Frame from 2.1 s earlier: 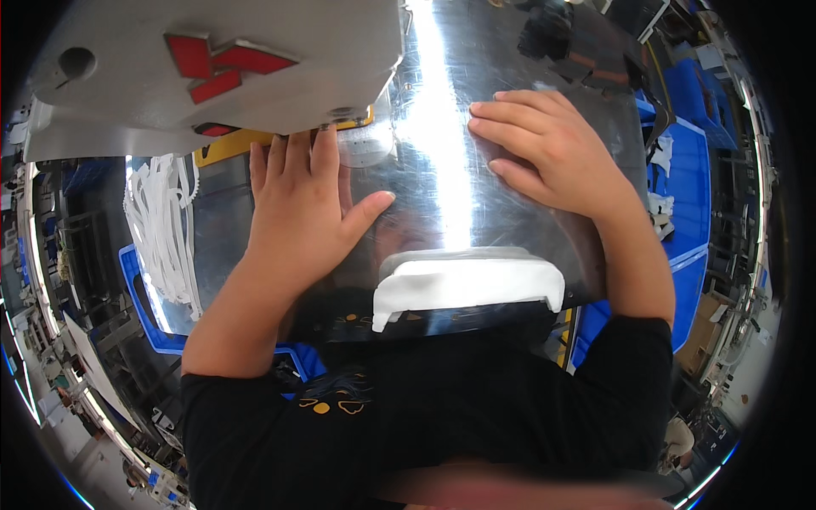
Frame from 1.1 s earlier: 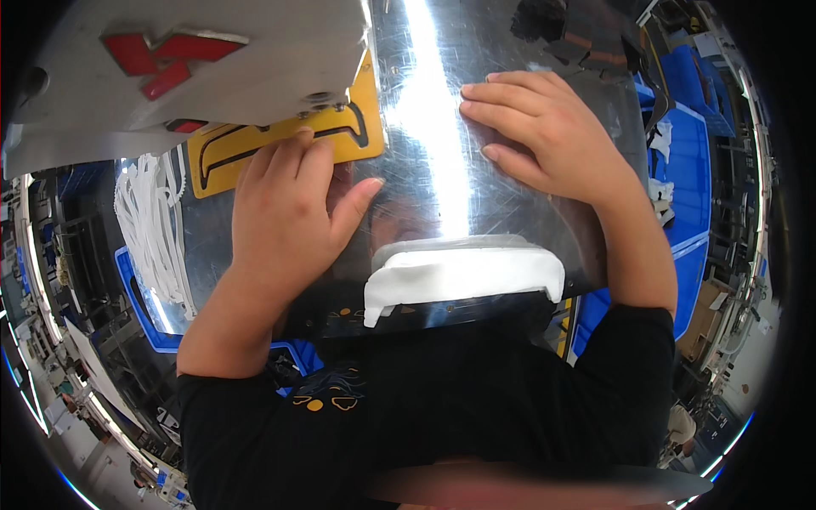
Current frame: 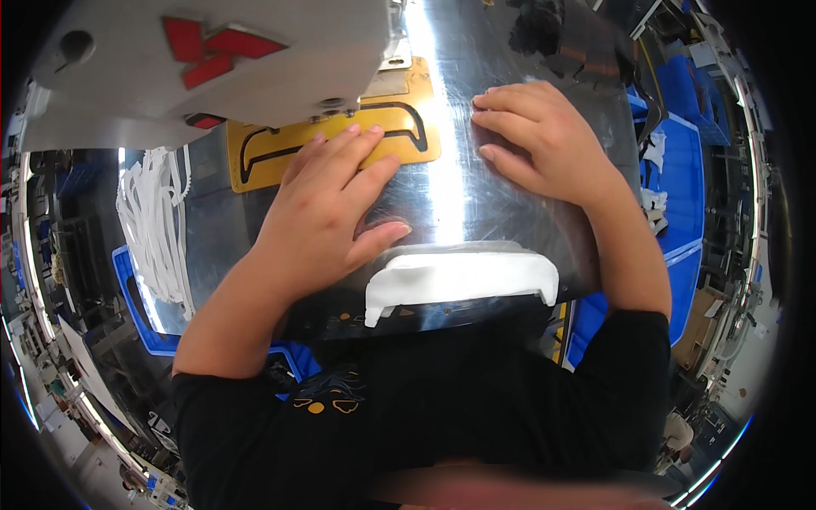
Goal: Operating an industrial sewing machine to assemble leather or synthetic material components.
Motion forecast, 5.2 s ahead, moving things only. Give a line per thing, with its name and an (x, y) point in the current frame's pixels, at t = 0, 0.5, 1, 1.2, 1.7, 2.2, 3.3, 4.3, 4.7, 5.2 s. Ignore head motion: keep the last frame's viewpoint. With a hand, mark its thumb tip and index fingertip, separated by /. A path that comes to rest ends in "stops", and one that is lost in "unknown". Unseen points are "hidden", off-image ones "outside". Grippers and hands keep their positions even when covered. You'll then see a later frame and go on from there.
yellow hinged sewing template: (334, 135) (408, 125) (461, 109) stops
dark leather piece with white backing: hidden hidden (457, 117) (457, 117) (448, 112) (461, 170) hidden hidden hidden hidden
thin white notched strip: hidden hidden hidden hidden hidden (144, 180) (179, 126) (364, 331) (461, 98) (463, 101)
left hand: (393, 223)/(387, 160) (396, 220)/(396, 174) (386, 208)/(384, 172) (386, 204)/(384, 170) (386, 195)/(380, 155) (357, 212)/(349, 197) (240, 187)/(204, 165) (292, 371)/(271, 415) (366, 150)/(356, 118) (387, 205)/(381, 147)
right hand: (490, 147)/(486, 126) (467, 121)/(474, 99) (531, 76)/(539, 73) (513, 137)/(528, 129) (476, 126)/(479, 96) (537, 149)/(535, 121) (497, 151)/(496, 135) (494, 221)/(475, 119) (530, 116)/(532, 110) (530, 126)/(558, 135)

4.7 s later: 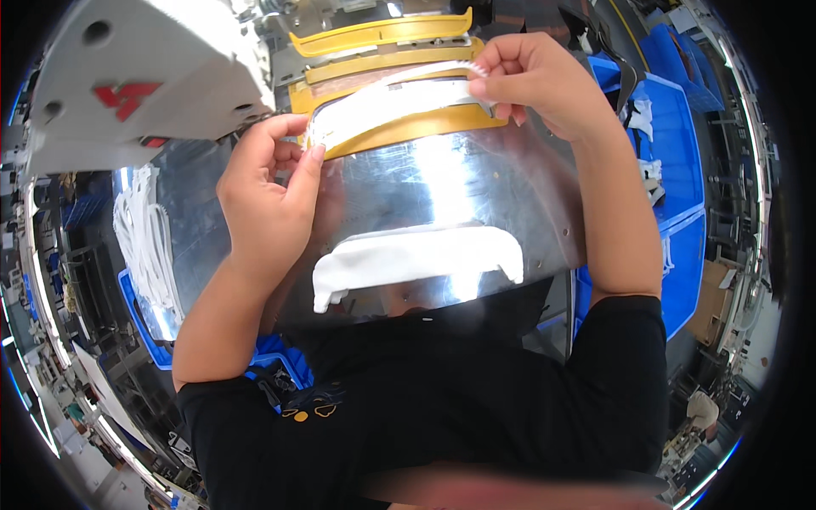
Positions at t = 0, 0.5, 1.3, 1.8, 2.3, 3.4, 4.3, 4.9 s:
white fabric lining piece: (418, 254) (418, 254) (418, 254) (418, 254) (418, 254) (418, 254) (429, 252) (459, 225)
left hand: (313, 150)/(299, 121) (344, 200)/(330, 145) (337, 197)/(320, 141) (332, 202)/(314, 146) (335, 196)/(318, 142) (345, 194)/(323, 138) (384, 255)/(358, 238) (379, 247)/(363, 228)
right hand: (468, 89)/(474, 84) (481, 102)/(514, 106) (476, 109)/(522, 104) (478, 104)/(518, 104) (466, 119)/(474, 98) (427, 149)/(421, 120) (416, 207)/(400, 162) (502, 289)/(526, 266)

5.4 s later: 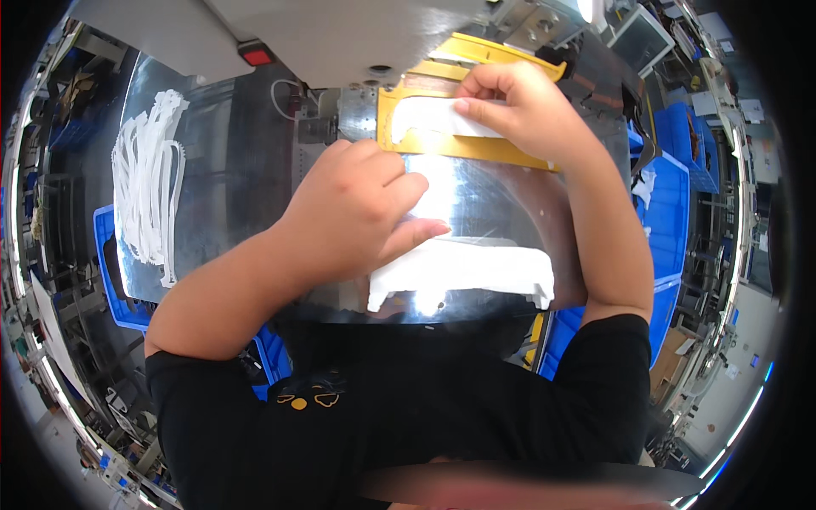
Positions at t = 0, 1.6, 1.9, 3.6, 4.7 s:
white fabric lining piece: (459, 120) (464, 122) (465, 123) (476, 122) (476, 122)
left hand: (425, 232)/(415, 193) (395, 200)/(380, 126) (386, 207)/(382, 129) (397, 193)/(382, 140) (403, 188)/(389, 136)
right hand: (457, 110)/(463, 108) (526, 134)/(547, 149) (525, 140)/(543, 150) (590, 27)/(605, 45) (590, 6)/(587, 21)

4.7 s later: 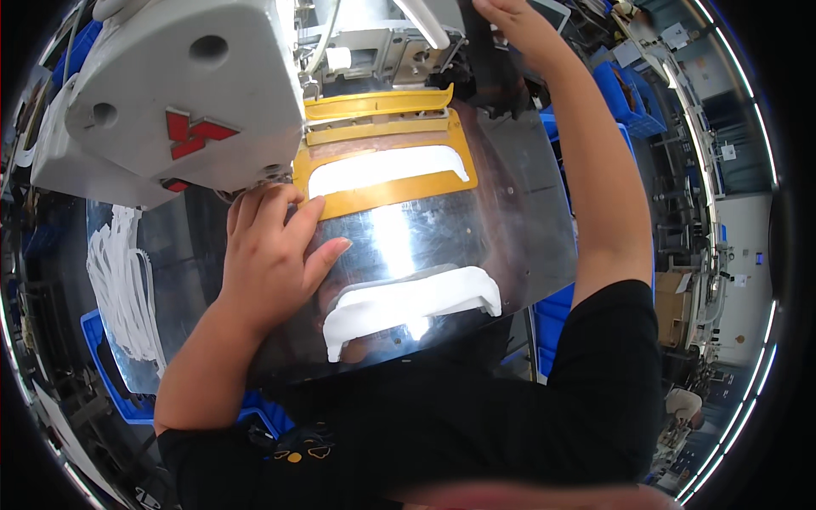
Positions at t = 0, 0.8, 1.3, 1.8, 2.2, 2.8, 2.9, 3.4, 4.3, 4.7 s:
left hand: (340, 246)/(316, 204) (350, 265)/(332, 231) (350, 260)/(329, 206) (346, 258)/(325, 206) (338, 254)/(325, 208) (322, 239)/(315, 209) (318, 239)/(313, 210) (307, 234)/(302, 211) (302, 246)/(296, 204) (309, 246)/(302, 208)
right hand: (478, 13)/(479, 28) (342, 177)/(355, 162) (344, 182)/(360, 163) (333, 183)/(345, 162) (337, 183)/(367, 165) (435, 160)/(462, 162) (438, 159)/(466, 164) (438, 163)/(466, 165) (487, 196)/(463, 183) (484, 194)/(464, 174)

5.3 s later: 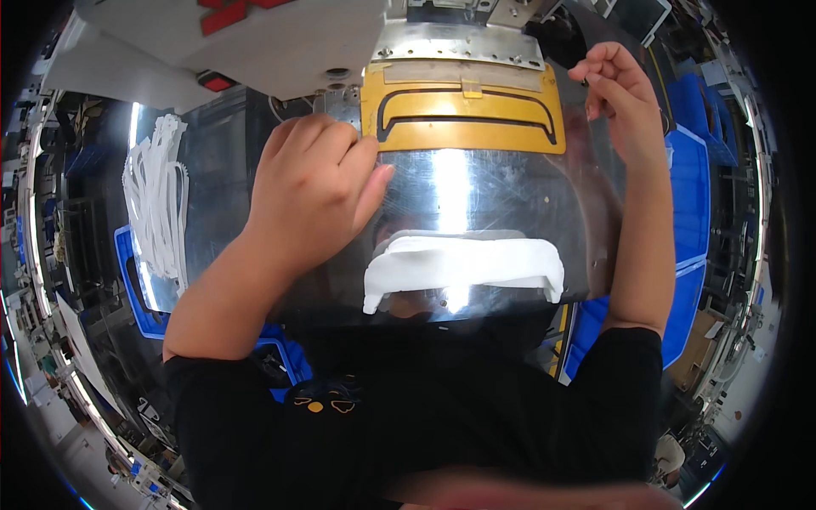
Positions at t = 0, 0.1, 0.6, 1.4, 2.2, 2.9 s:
yellow hinged sewing template: (464, 112) (464, 112) (435, 107) (378, 111) (418, 116) (441, 78)
left hand: (375, 173)/(369, 145) (375, 173)/(368, 146) (392, 188)/(383, 147) (399, 191)/(382, 131) (403, 196)/(414, 146) (386, 192)/(395, 140)
right hand: (592, 75)/(583, 58) (583, 72)/(575, 58) (555, 82)/(551, 72) (520, 133)/(508, 114) (495, 170)/(485, 143) (510, 134)/(503, 101)

